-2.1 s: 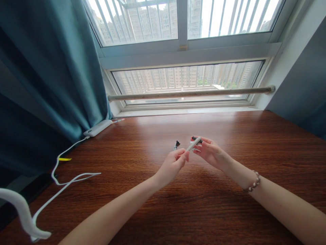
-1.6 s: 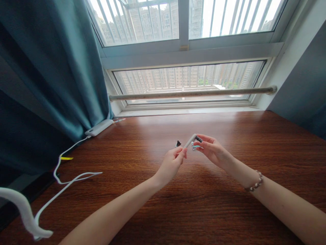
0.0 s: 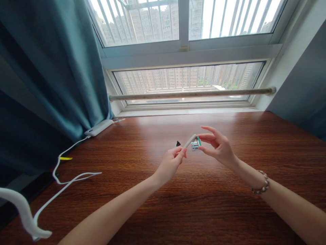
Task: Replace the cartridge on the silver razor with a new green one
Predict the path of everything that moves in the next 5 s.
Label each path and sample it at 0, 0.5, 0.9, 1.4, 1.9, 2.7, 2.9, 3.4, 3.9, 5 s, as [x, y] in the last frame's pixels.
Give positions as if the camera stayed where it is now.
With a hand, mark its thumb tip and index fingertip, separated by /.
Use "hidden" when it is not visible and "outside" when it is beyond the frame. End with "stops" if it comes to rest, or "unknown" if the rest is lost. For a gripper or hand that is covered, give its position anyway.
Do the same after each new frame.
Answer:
right hand: [200, 149]/[202, 128] [201, 147]/[204, 127] [201, 147]/[204, 128] [200, 142]/[197, 136] [203, 139]/[197, 136] [203, 142]/[199, 134] [202, 142]/[199, 135] [204, 137]/[200, 136] [202, 139]/[198, 141] [198, 145]/[194, 141]

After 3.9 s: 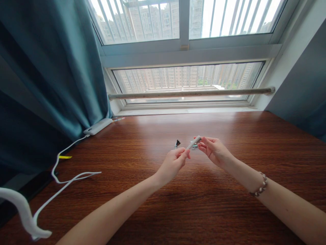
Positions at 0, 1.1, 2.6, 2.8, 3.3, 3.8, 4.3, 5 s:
left hand: [190, 150]/[190, 160] [186, 146]/[188, 155] [188, 148]/[188, 156] [188, 149]/[188, 157] [190, 153]/[190, 160] [189, 151]/[190, 158] [190, 152]/[190, 160] [186, 148]/[187, 153]
right hand: [202, 138]/[198, 139] [198, 144]/[195, 140] [198, 142]/[195, 140] [198, 143]/[196, 141] [202, 138]/[201, 136] [202, 139]/[199, 131] [202, 138]/[201, 135] [198, 143]/[197, 142]

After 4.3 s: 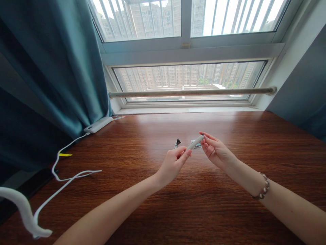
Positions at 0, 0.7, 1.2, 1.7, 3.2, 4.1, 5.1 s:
white toothbrush: [190, 148] [185, 143] [187, 146] [190, 160] [187, 151] [188, 150] [189, 150]
green and black razor cartridge: [202, 135] [197, 140] [201, 134] [204, 127] [200, 137] [199, 135] [198, 139]
left hand: [191, 151]/[191, 159] [186, 147]/[188, 152] [189, 150]/[190, 157] [193, 166]/[189, 169] [193, 144]/[193, 147] [194, 140]/[194, 147] [195, 140]/[194, 147]
right hand: [203, 138]/[202, 134] [199, 142]/[197, 141] [202, 140]/[199, 138] [206, 133]/[205, 132] [200, 140]/[202, 141] [202, 138]/[203, 137] [202, 140]/[200, 136]

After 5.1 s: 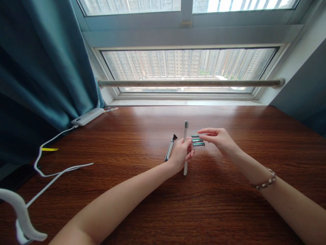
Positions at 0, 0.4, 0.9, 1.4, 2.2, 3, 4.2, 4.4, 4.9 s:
white toothbrush: [185, 148] [186, 148] [186, 149] [186, 149] [186, 149] [185, 148] [187, 142] [190, 142] [185, 139]
left hand: [193, 138]/[191, 145] [194, 138]/[192, 147] [194, 139]/[193, 147] [194, 139]/[193, 148] [194, 139]/[193, 147] [194, 139]/[194, 146] [200, 144]/[197, 143] [201, 146]/[198, 147] [198, 142]/[194, 143]

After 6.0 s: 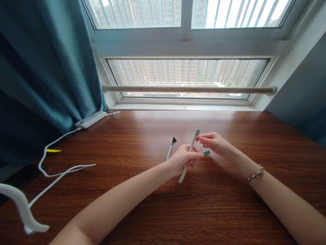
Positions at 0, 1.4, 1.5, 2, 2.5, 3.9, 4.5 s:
white toothbrush: [190, 155] [204, 166] [200, 156] [198, 162] [199, 162] [201, 157] [199, 162]
green and black razor cartridge: [206, 153] [187, 160] [183, 157] [182, 156] [180, 155] [182, 157] [183, 158]
left hand: [205, 155]/[199, 154] [190, 172]/[189, 155] [188, 167]/[184, 152] [185, 166]/[182, 153] [184, 163]/[180, 152] [186, 165]/[182, 153] [188, 167]/[183, 155]
right hand: [199, 138]/[195, 141] [197, 156]/[192, 162] [199, 158]/[192, 157] [202, 167]/[192, 156] [202, 167]/[194, 158] [202, 161]/[196, 153] [201, 166]/[194, 157]

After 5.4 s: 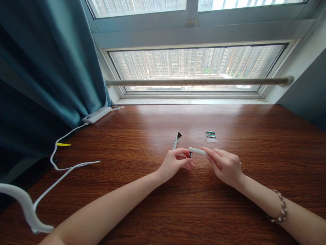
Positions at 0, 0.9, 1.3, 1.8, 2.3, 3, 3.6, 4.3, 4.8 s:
left hand: [194, 161]/[193, 156] [192, 160]/[192, 148] [193, 163]/[192, 147] [192, 161]/[192, 148] [193, 161]/[192, 146] [192, 162]/[190, 148] [193, 163]/[192, 149] [192, 162]/[192, 147] [192, 161]/[193, 156]
right hand: [209, 158]/[202, 149] [211, 158]/[203, 149] [211, 159]/[204, 148] [208, 160]/[203, 154] [209, 158]/[204, 153] [209, 159]/[203, 155] [208, 163]/[203, 158] [208, 161]/[203, 156] [210, 157]/[205, 151]

